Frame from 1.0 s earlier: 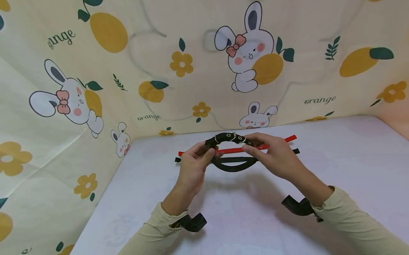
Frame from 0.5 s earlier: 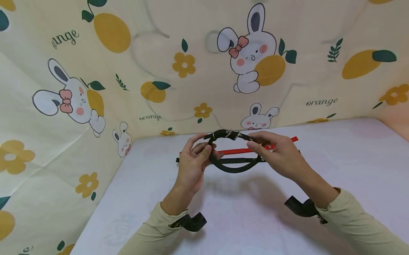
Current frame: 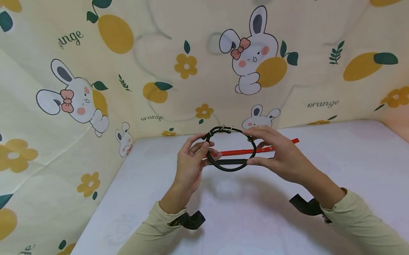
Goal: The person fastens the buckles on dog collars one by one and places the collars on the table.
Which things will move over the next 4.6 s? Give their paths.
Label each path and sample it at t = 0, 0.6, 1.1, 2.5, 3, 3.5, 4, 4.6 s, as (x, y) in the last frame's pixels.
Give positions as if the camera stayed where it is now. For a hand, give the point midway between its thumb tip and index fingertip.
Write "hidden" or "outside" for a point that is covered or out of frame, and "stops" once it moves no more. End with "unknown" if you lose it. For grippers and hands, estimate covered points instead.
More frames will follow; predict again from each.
black dog collar: (231, 149) (227, 150) (217, 155) (206, 173) (207, 183) stops
left hand: (211, 137) (212, 143) (204, 155) (195, 172) (197, 182) (196, 183) (197, 173) (185, 157)
right hand: (249, 148) (246, 148) (235, 155) (220, 172) (222, 180) (223, 180) (241, 170) (272, 152)

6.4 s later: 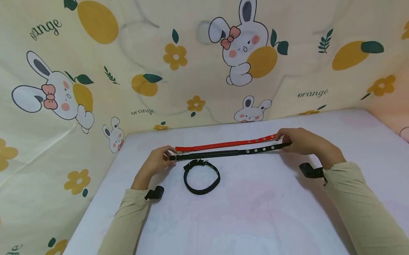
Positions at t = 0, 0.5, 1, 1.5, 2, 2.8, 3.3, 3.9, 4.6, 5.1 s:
black dog collar: (231, 153) (230, 153) (231, 153) (230, 154) (232, 154) (232, 156) (231, 158) (229, 158) (225, 159) (226, 160)
left hand: (180, 158) (179, 159) (178, 156) (180, 148) (179, 144) (187, 139) (189, 139) (195, 139) (202, 142) (210, 147)
right hand: (283, 146) (282, 144) (281, 142) (280, 137) (278, 128) (270, 112) (262, 114) (249, 125) (234, 138) (228, 147)

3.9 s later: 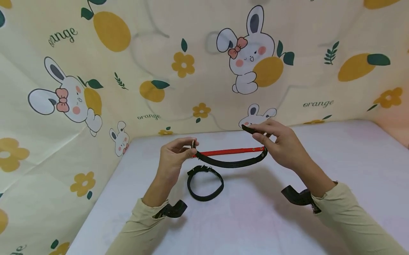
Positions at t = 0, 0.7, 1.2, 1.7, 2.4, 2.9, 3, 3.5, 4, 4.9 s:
left hand: (201, 145) (208, 148) (215, 153) (218, 156) (220, 157) (216, 151) (216, 152) (220, 155) stops
right hand: (254, 132) (239, 145) (233, 154) (228, 158) (227, 159) (241, 152) (240, 153) (235, 157) (232, 160) (231, 158)

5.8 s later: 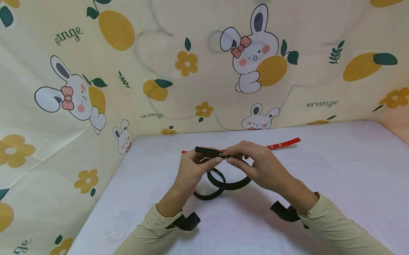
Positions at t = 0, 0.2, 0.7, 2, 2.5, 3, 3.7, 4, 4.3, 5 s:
left hand: (224, 156) (226, 159) (222, 154) (224, 154) (225, 154) (224, 153) (217, 148) (218, 149) stops
right hand: (230, 160) (233, 159) (238, 155) (230, 154) (232, 156) (229, 156) (230, 156) stops

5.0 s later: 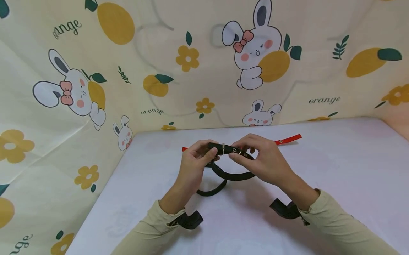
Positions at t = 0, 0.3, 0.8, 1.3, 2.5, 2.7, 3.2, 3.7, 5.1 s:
black dog collar: (233, 163) (233, 162) (229, 164) (226, 162) (225, 165) (224, 163) (228, 162) (229, 164) (225, 162)
left hand: (222, 146) (218, 143) (220, 146) (217, 144) (216, 144) (214, 142) (220, 145) (224, 148) (212, 138)

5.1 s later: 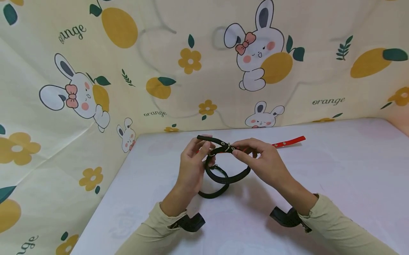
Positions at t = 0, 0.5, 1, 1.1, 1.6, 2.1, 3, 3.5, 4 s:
left hand: (214, 140) (209, 138) (205, 137) (205, 137) (205, 137) (205, 137) (222, 147) (221, 147) (225, 149)

